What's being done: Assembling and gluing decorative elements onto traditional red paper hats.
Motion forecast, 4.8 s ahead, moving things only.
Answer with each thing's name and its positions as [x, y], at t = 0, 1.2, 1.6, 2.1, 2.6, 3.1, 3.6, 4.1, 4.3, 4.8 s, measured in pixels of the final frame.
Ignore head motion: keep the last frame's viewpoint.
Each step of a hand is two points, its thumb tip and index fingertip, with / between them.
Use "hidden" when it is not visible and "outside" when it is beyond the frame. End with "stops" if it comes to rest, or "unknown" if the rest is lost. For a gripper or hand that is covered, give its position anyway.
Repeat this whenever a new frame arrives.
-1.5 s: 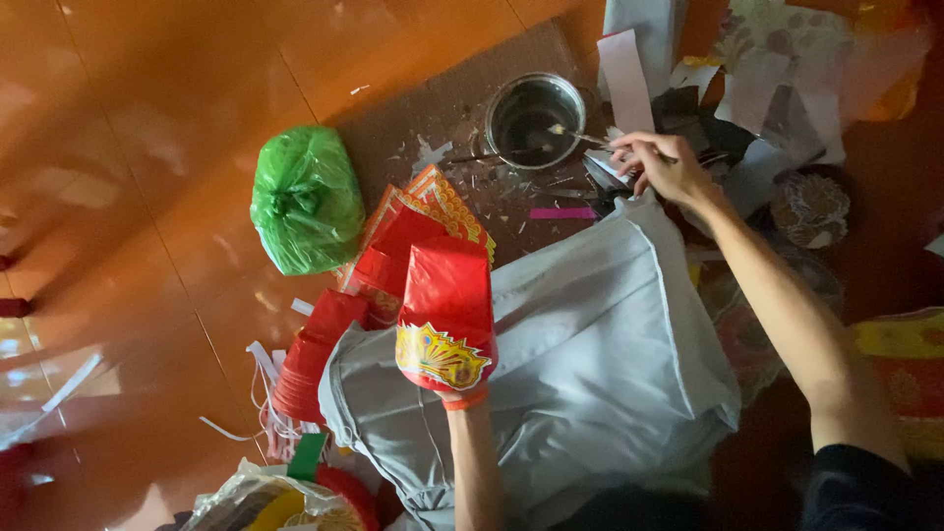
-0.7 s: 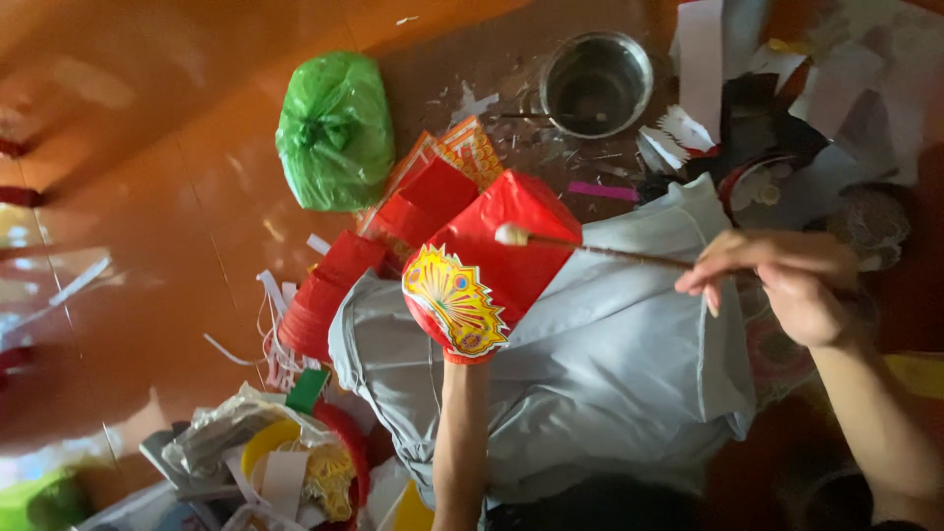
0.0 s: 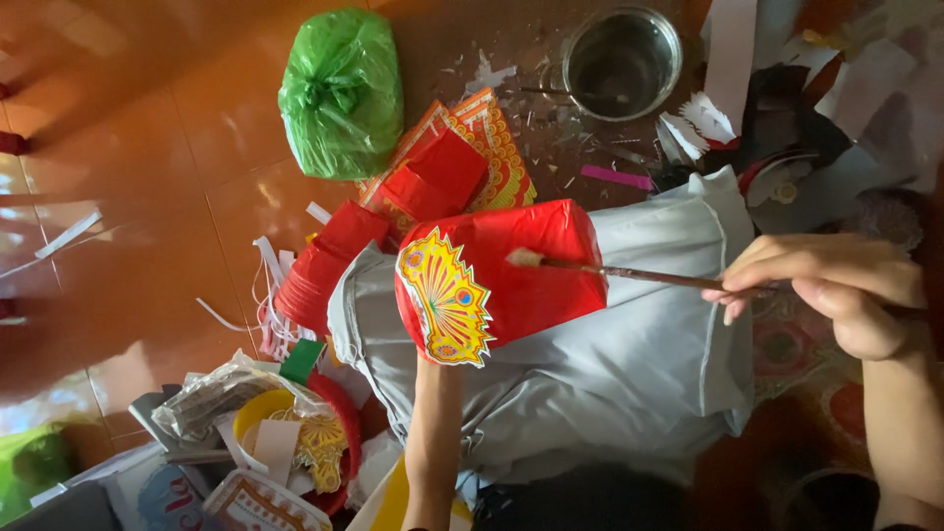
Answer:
red paper hat with yellow ornament: [499, 280] [499, 278] [498, 282] [495, 282] [467, 243] [467, 259] [477, 211] [507, 166] [513, 164] [537, 182]
long glue brush: [671, 279] [673, 251] [721, 266] [707, 249] [713, 139] [595, 145] stops
left hand: [434, 287]/[454, 263] [421, 300]/[443, 281] [427, 297]/[450, 279] [435, 292]/[459, 276] [442, 288]/[465, 273] [459, 261]/[481, 240] [457, 241]/[479, 219] [455, 241]/[499, 231] [390, 227]/[446, 216] [347, 143]/[335, 132]
right hand: [798, 273]/[742, 276] [806, 245]/[714, 263] [913, 240]/[804, 272] [900, 237]/[789, 265] [879, 135]/[793, 165] [599, 178]/[623, 116] [536, 272]/[528, 274] [558, 200]/[560, 193] [563, 190]/[564, 202] [595, 200]/[591, 185]

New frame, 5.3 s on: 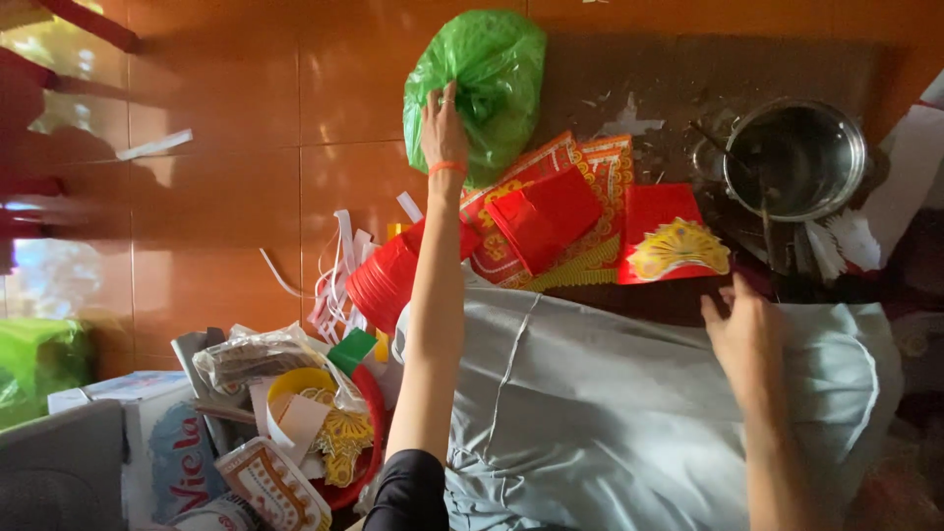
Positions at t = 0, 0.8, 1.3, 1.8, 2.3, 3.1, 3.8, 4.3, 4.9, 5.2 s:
large green plastic bag of decorations: [476, 96] [466, 100] [462, 117] [443, 117] [447, 122] [434, 125] [441, 123] [435, 130] [429, 133] [443, 127]
left hand: [452, 120]/[452, 76] [432, 118]/[430, 111] [430, 139]/[429, 135] [430, 161]/[420, 152] [436, 171]/[421, 146] [410, 156]/[409, 150] [356, 158]/[378, 152] [436, 137]/[428, 149] [372, 90]/[376, 99] [339, 90]/[360, 108]
right hand: [705, 297]/[730, 279] [689, 319]/[689, 304] [600, 291]/[598, 281] [467, 153]/[461, 127] [432, 160]/[451, 155] [462, 154]/[468, 169] [445, 170]/[447, 139] [462, 158]/[462, 163] [488, 149]/[481, 161] [523, 82]/[511, 88]

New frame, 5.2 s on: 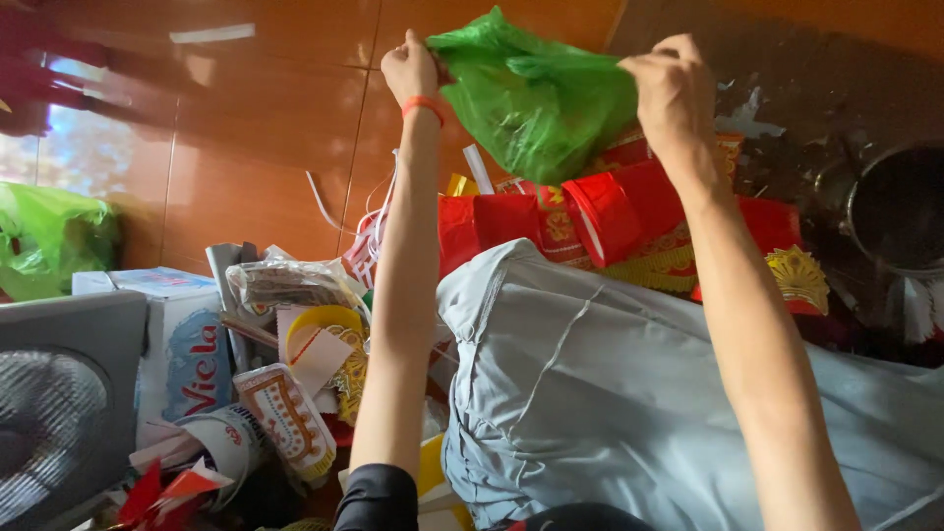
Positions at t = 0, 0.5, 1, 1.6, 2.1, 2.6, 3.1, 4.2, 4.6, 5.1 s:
large green plastic bag of decorations: [531, 96] [528, 96] [503, 77] [518, 121] [538, 126] [543, 138] [535, 138] [529, 132] [527, 133] [521, 128]
left hand: [408, 26]/[429, 52] [506, 96]/[505, 88] [346, 50]/[356, 63] [418, 158]/[409, 146] [510, 180]/[499, 181] [534, 203]/[552, 159] [549, 195]/[552, 135] [511, 172]/[503, 111] [501, 176]/[500, 134] [463, 121]/[466, 110]
right hand: [638, 58]/[620, 61] [560, 142]/[543, 103] [702, 37]/[700, 29] [525, 173]/[563, 188] [577, 141]/[598, 88] [582, 203]/[585, 199] [586, 256]/[599, 250] [565, 180]/[585, 166] [573, 203]/[602, 207] [581, 181]/[610, 172]

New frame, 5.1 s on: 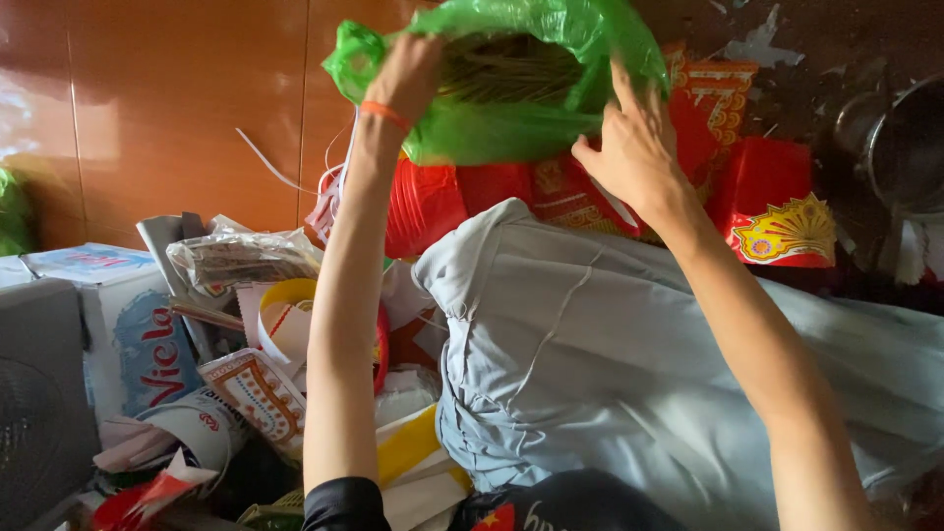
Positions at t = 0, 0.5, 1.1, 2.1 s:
large green plastic bag of decorations: [509, 77] [507, 76] [521, 78] [480, 78]
left hand: [438, 65]/[441, 51] [441, 36]/[444, 36] [473, 86]/[491, 53] [229, 153]/[190, 136]
right hand: [580, 144]/[613, 133] [579, 143]/[609, 103] [588, 164]/[611, 129] [522, 107]/[568, 113]

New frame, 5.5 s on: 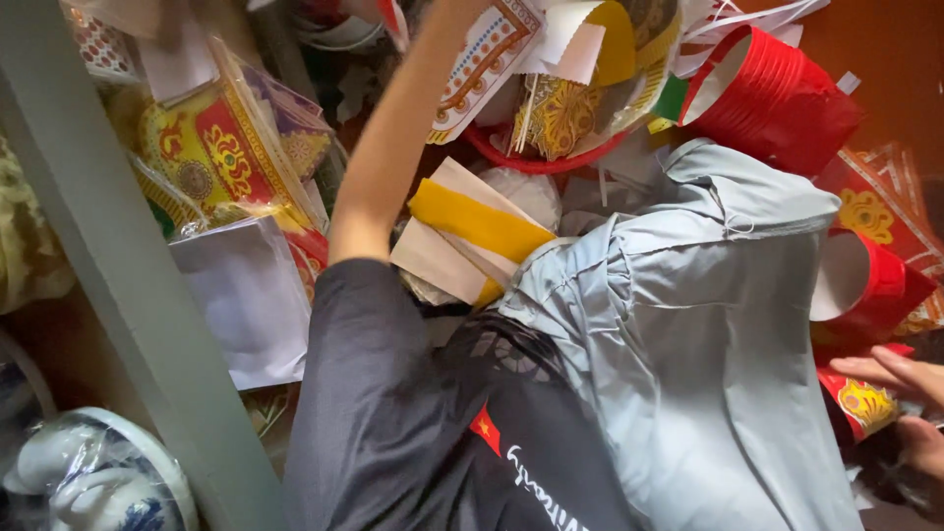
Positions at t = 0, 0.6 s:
left hand: [456, 1]/outside [410, 102]/[356, 57]
right hand: [873, 418]/[883, 343] [849, 342]/[830, 302]

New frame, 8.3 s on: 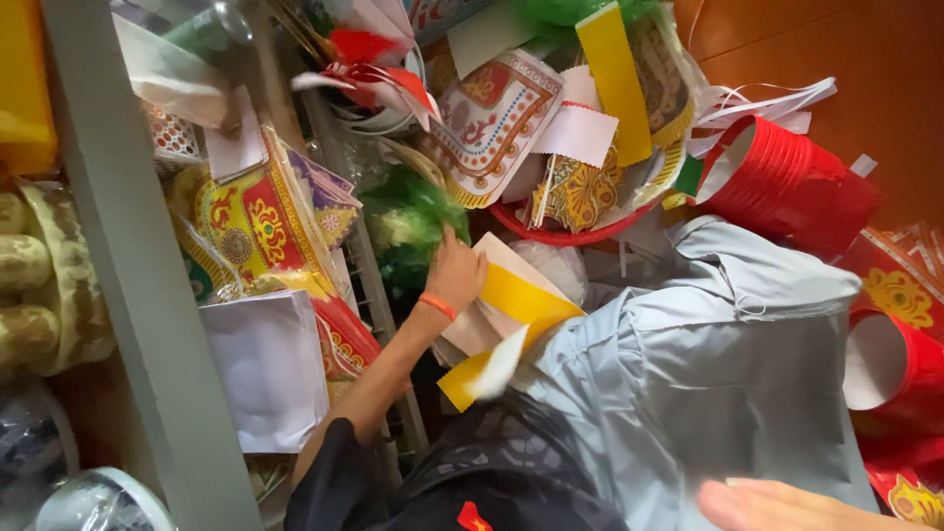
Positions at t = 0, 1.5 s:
small green plastic bag: [409, 224] [379, 217]
left hand: [478, 255]/[457, 249] [554, 184]/[563, 132]

